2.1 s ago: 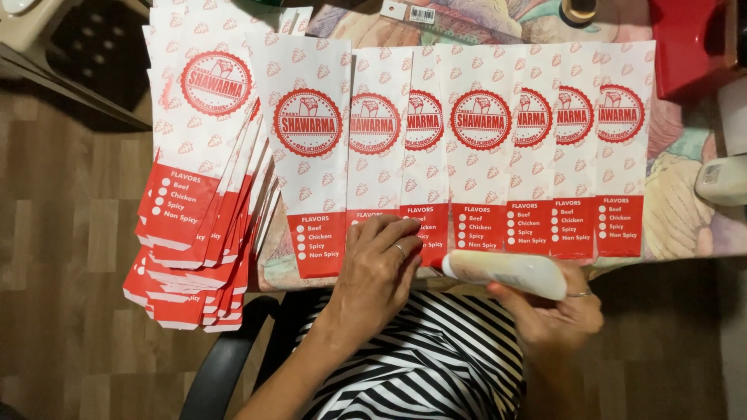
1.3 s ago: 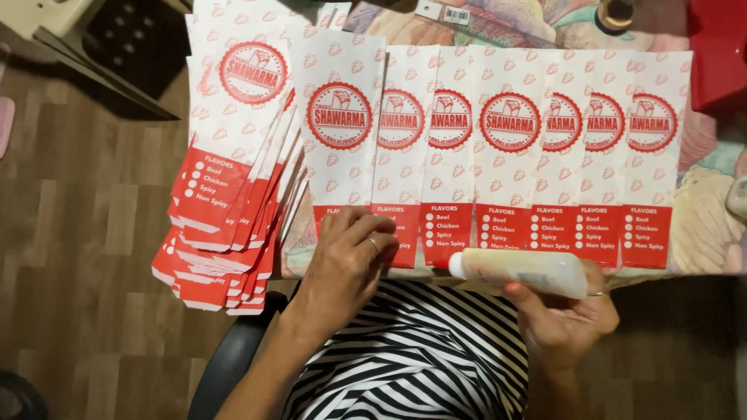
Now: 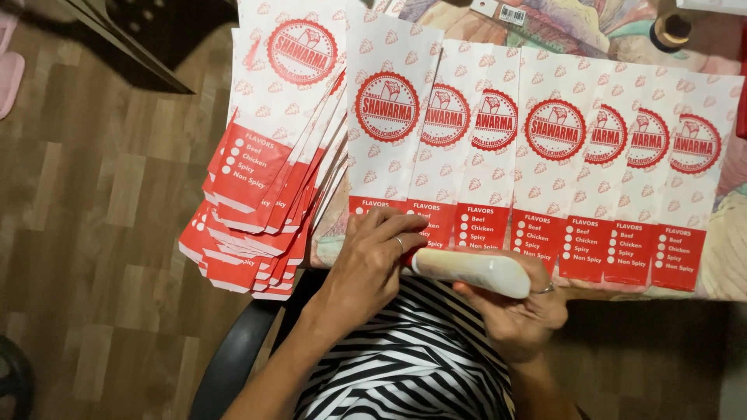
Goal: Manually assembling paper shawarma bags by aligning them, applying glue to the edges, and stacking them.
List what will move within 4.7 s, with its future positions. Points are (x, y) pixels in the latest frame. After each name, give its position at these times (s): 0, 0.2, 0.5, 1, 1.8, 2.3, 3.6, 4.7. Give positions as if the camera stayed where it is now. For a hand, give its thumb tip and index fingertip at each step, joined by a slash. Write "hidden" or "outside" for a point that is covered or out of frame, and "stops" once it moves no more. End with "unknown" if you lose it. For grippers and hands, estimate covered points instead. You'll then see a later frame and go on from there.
glue bottle with red nozzle: (469, 270) (501, 273) (529, 277) (430, 258) (434, 261) (548, 264) outside outside
left hand: (402, 252)/(425, 238) (407, 252)/(423, 237) (376, 248)/(391, 229) (358, 265)/(362, 238) (348, 251)/(362, 235) (346, 269)/(364, 237) (698, 295)/(712, 282) (678, 283)/(663, 282)
right hand: (461, 282)/(500, 261) (491, 283)/(528, 265) (522, 288)/(562, 274) (421, 275)/(455, 248) (421, 276)/(458, 248) (558, 284)/(577, 266) (701, 303)/(723, 283) (710, 286)/(704, 282)

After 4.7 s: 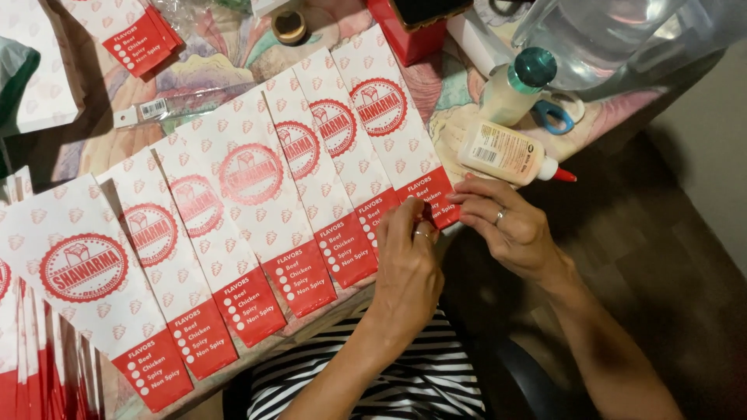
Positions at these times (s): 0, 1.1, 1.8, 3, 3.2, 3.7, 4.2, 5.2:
left hand: (437, 227)/(431, 231) (439, 231)/(426, 212) (442, 217)/(427, 207) (379, 262)/(375, 243) (389, 260)/(382, 247) (394, 259)/(390, 258) (395, 251)/(392, 256) (392, 253)/(387, 239)
right hand: (459, 213)/(456, 211) (450, 198)/(460, 193) (449, 196)/(460, 194) (423, 242)/(415, 226) (407, 256)/(397, 244) (422, 248)/(413, 246) (412, 236)/(420, 237) (413, 223)/(416, 221)

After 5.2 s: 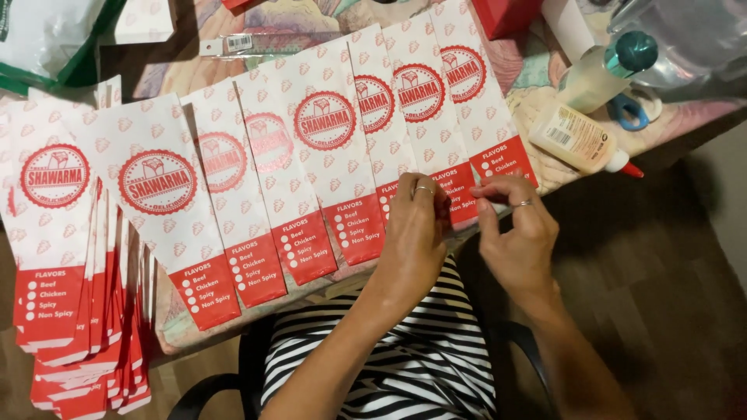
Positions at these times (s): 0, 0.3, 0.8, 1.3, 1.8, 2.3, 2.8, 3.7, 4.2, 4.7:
left hand: (445, 222)/(445, 207) (445, 221)/(445, 208) (442, 232)/(446, 210) (434, 242)/(446, 218) (402, 248)/(396, 233) (410, 246)/(404, 247) (410, 240)/(404, 241) (412, 241)/(404, 230) (426, 236)/(408, 228) (398, 260)/(394, 240)
right hand: (476, 195)/(482, 192) (471, 196)/(482, 192) (467, 199)/(481, 194) (475, 211)/(454, 204) (421, 242)/(410, 229) (440, 238)/(431, 235) (425, 227)/(434, 228) (434, 212)/(431, 211) (428, 216)/(433, 210) (432, 237)/(411, 225)

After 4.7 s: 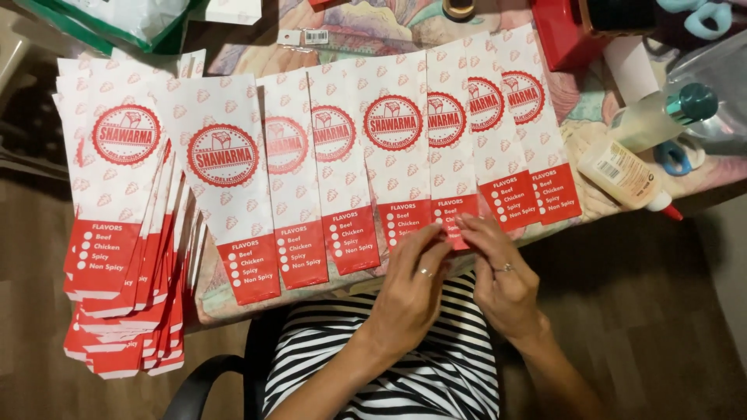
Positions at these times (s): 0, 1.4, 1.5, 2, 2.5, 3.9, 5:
red and white shawarma bag: (397, 155) (397, 156) (397, 155) (397, 154) (395, 159) (419, 152) (447, 141)
left hand: (445, 261)/(446, 240) (407, 251)/(402, 256) (407, 251)/(400, 254) (423, 248)/(403, 240) (394, 252)/(396, 236) (362, 279)/(343, 252) (351, 289)/(350, 273)
right hand: (481, 243)/(464, 228) (430, 242)/(437, 245) (427, 239)/(439, 242) (433, 233)/(435, 232) (419, 245)/(433, 228) (419, 254)/(415, 226) (403, 282)/(389, 264)

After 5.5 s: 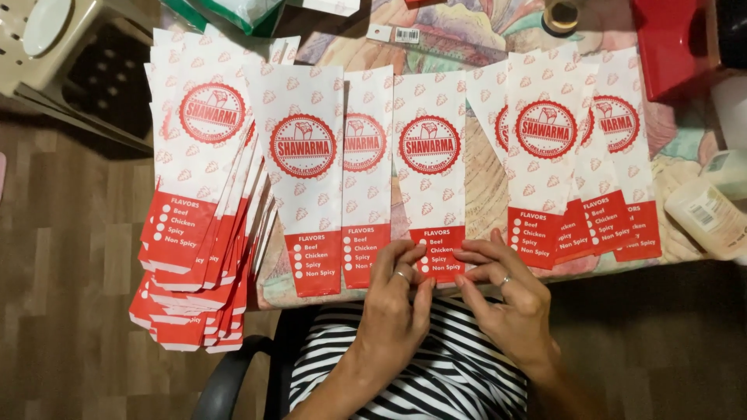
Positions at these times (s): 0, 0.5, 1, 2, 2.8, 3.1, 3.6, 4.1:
red and white shawarma bag: (432, 175) (430, 182) (421, 182) (493, 184) (516, 177) stops
red and white shawarma bag: (366, 176) (366, 176) (366, 176) (408, 175) (418, 177) stops
left hand: (427, 276)/(422, 280) (414, 275)/(421, 254) (410, 282)/(420, 252) (482, 293)/(452, 238) (417, 295)/(417, 265) (413, 296)/(412, 275) (411, 289)/(409, 282) (409, 274)/(404, 277)
right hand: (458, 274)/(462, 276) (462, 269)/(464, 265) (440, 275)/(458, 261) (506, 269)/(500, 241) (480, 274)/(488, 255) (446, 294)/(446, 277) (447, 283)/(445, 276) (429, 271)/(444, 261)

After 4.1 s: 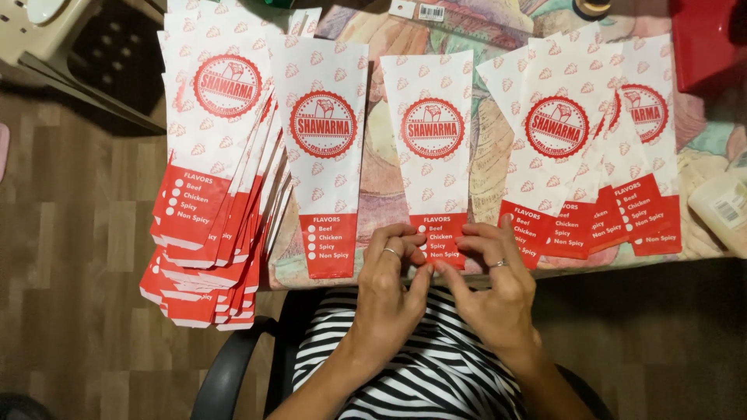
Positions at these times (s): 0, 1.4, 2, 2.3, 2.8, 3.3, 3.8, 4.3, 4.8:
red and white shawarma bag: (433, 161) (431, 165) (492, 155) stops
red and white shawarma bag: (324, 159) (321, 165) (405, 156) (404, 156) (406, 164) (406, 163) (406, 164) (405, 168) (403, 169)
left hand: (424, 259)/(419, 262) (377, 266)/(362, 238) (470, 279)/(429, 217) (399, 281)/(397, 242) (384, 282)/(395, 270) (399, 268)/(394, 271) (407, 266)/(388, 245) (384, 268)/(383, 245) (316, 261)/(305, 244)
right hand: (444, 258)/(461, 248) (431, 270)/(433, 243) (478, 266)/(477, 241) (419, 281)/(419, 253) (437, 285)/(430, 268) (429, 262)/(438, 266) (433, 260)/(432, 251) (414, 263)/(431, 247) (441, 267)/(423, 253)

